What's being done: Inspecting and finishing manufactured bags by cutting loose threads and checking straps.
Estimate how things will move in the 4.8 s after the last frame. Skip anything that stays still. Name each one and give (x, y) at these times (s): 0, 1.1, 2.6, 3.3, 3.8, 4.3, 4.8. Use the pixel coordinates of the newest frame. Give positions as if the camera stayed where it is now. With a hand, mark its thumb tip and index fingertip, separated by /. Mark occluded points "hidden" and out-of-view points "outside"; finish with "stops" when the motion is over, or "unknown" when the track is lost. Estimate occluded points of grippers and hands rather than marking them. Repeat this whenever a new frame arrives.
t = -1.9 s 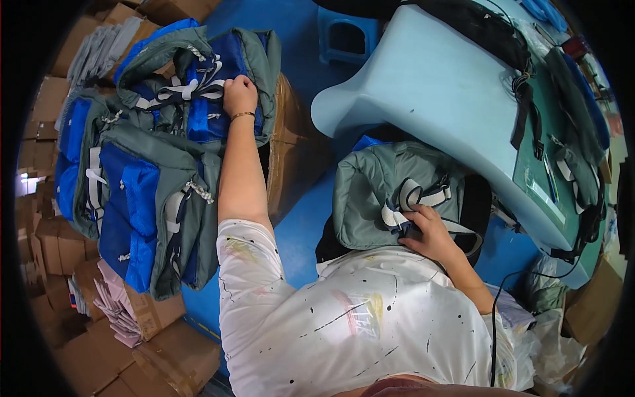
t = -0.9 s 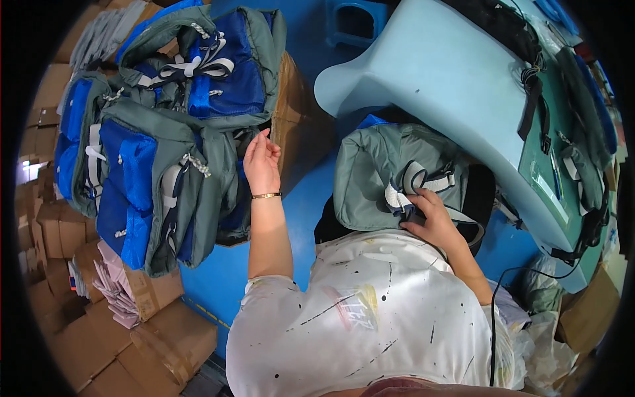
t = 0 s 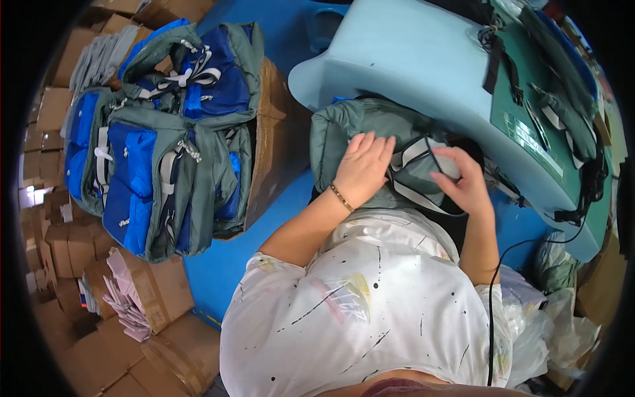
left hand: (386, 176)/(394, 139) (351, 138)/(353, 121) (371, 148)/(325, 97) (396, 184)/(365, 115) (311, 122)/(256, 93) (354, 153)/(346, 107) (351, 165)/(357, 120)
right hand: (436, 175)/(437, 151) (397, 162)/(402, 135) (453, 164)/(466, 142) (401, 177)/(414, 147) (488, 169)/(491, 161) (539, 182)/(540, 177) (528, 185)/(530, 182)

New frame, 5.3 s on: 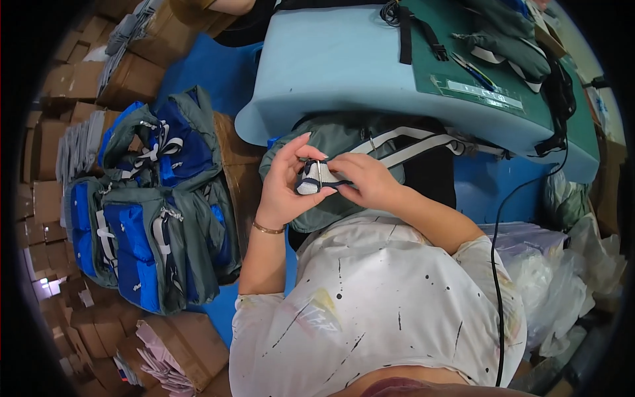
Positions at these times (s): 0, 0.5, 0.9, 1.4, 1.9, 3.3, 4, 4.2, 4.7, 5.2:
gray-green and blue bag with white strap: (332, 164) (329, 169) (327, 171) (327, 169) (328, 168) (330, 165) (344, 169) (347, 170) (372, 168) (341, 178)
left hand: (331, 193)/(308, 135) (324, 189)/(315, 162) (312, 160)/(309, 148) (316, 184)/(311, 173) (296, 164)/(288, 159) (338, 192)/(338, 155) (318, 174)/(310, 150) (318, 171)/(313, 147) (320, 146)/(307, 113) (328, 141)/(312, 118)
right hand: (337, 188)/(328, 166) (356, 154)/(356, 156) (346, 174)/(343, 163) (349, 170)/(339, 162) (341, 186)/(331, 175) (370, 164)/(368, 154) (402, 142)/(397, 134) (414, 137)/(409, 128) (461, 72)/(465, 63) (371, 176)/(371, 162)

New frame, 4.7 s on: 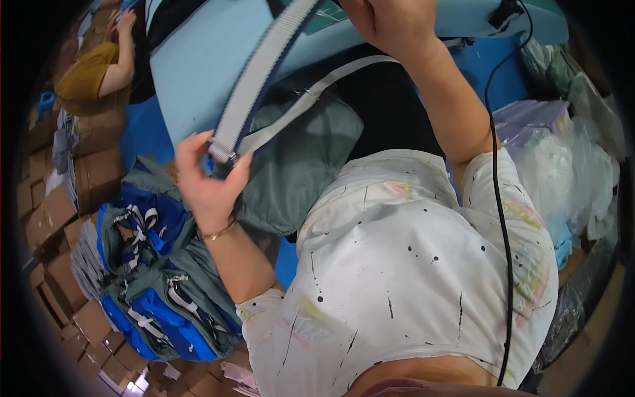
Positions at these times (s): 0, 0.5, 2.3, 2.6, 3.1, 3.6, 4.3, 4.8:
gray-green and blue bag with white strap: (293, 159) (289, 169) (293, 220) (308, 175) (267, 152) (304, 137) (320, 131) (316, 130)
left hand: (244, 157)/(211, 137) (254, 142)/(227, 131) (202, 150)/(107, 165) (188, 160)/(185, 141) (102, 260)/(93, 248) (214, 266)/(190, 249) (277, 331)/(280, 291) (263, 328)/(266, 306)
right hand: outside (316, 151)/(308, 138) (159, 196)/(158, 143) unknown

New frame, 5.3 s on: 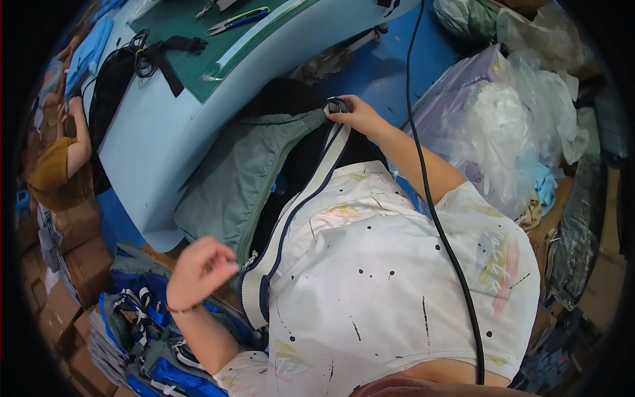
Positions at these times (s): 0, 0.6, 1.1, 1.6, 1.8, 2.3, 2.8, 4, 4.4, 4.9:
gray-green and blue bag with white strap: (238, 184) (223, 182) (218, 188) (218, 193) (216, 189) (219, 192) (218, 193) (221, 192) (217, 192) (209, 198)
blue and yellow-green thread snips: (239, 20) (239, 20) (239, 17) (274, 71) (316, 127) (319, 138) (327, 135) (326, 141) (287, 53) (241, 20)
left hand: (234, 271)/(229, 258) (295, 145)/(288, 116) (281, 142)/(278, 132) (277, 143)/(274, 134) (282, 143)/(278, 133) (288, 145)/(284, 134) (289, 151)/(284, 137) (297, 156)/(292, 142) (284, 149)/(276, 137) (227, 158)/(231, 150)
right hand: (328, 117)/(336, 102) (309, 131)/(299, 127) (249, 11)/(252, 1) (287, 80)/(282, 70) (326, 143)/(322, 118) (332, 152)/(321, 126) (337, 147)/(330, 126) (341, 154)/(334, 134) (298, 66)/(298, 44) (244, 21)/(250, 7)

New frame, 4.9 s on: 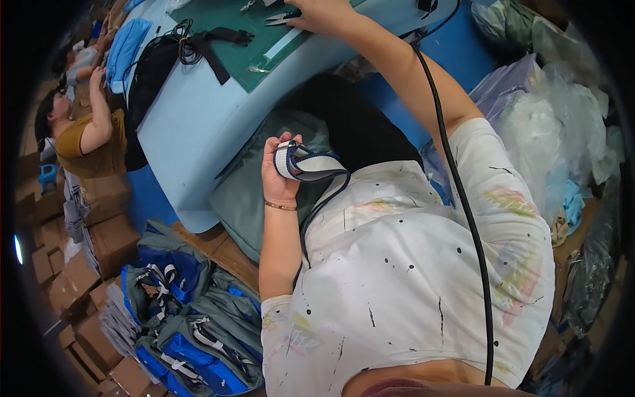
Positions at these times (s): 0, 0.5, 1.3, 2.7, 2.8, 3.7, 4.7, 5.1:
gray-green and blue bag with white strap: (250, 184) (250, 183) (278, 167) (277, 160) (279, 156) (274, 166) (293, 151) (286, 156)
left hand: (271, 147)/(276, 140) (283, 135)/(284, 123) (275, 233)/(292, 213) (317, 258)/(329, 245) (319, 250)/(328, 242) (295, 223)/(312, 225) (326, 189)/(343, 174) (331, 208)/(342, 195)
right hand: (292, 18)/(297, 4) (306, 144)/(280, 150) (292, 28)/(284, 21) (395, 62)/(376, 42) (398, 81)/(383, 67) (427, 147)/(414, 142) (309, 270)/(303, 254) (356, 187)/(329, 168)

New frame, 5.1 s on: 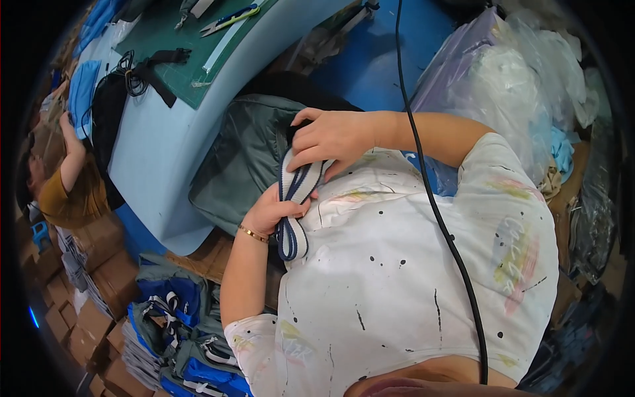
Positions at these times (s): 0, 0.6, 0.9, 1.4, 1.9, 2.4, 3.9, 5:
gray-green and blue bag with white strap: (246, 164) (254, 161) (255, 154) (258, 148) (254, 156) (251, 161) (242, 164) (242, 168)
white paper band: hidden hidden hidden hidden hidden hidden (299, 167) (296, 183)
left hand: (303, 205)/(312, 189) (289, 222)/(289, 209) (295, 184)/(290, 172) (290, 180)/(296, 172) (289, 178)/(295, 170) (301, 180)/(306, 170) (285, 179)/(281, 164) (301, 186)/(290, 173)
right hand: (325, 178)/(290, 166) (325, 151)/(318, 144) (324, 145)/(314, 139) (492, 149)/(494, 150) (491, 137)/(495, 137) (491, 137)/(491, 136) (323, 172)/(318, 160) (302, 194)/(296, 179)

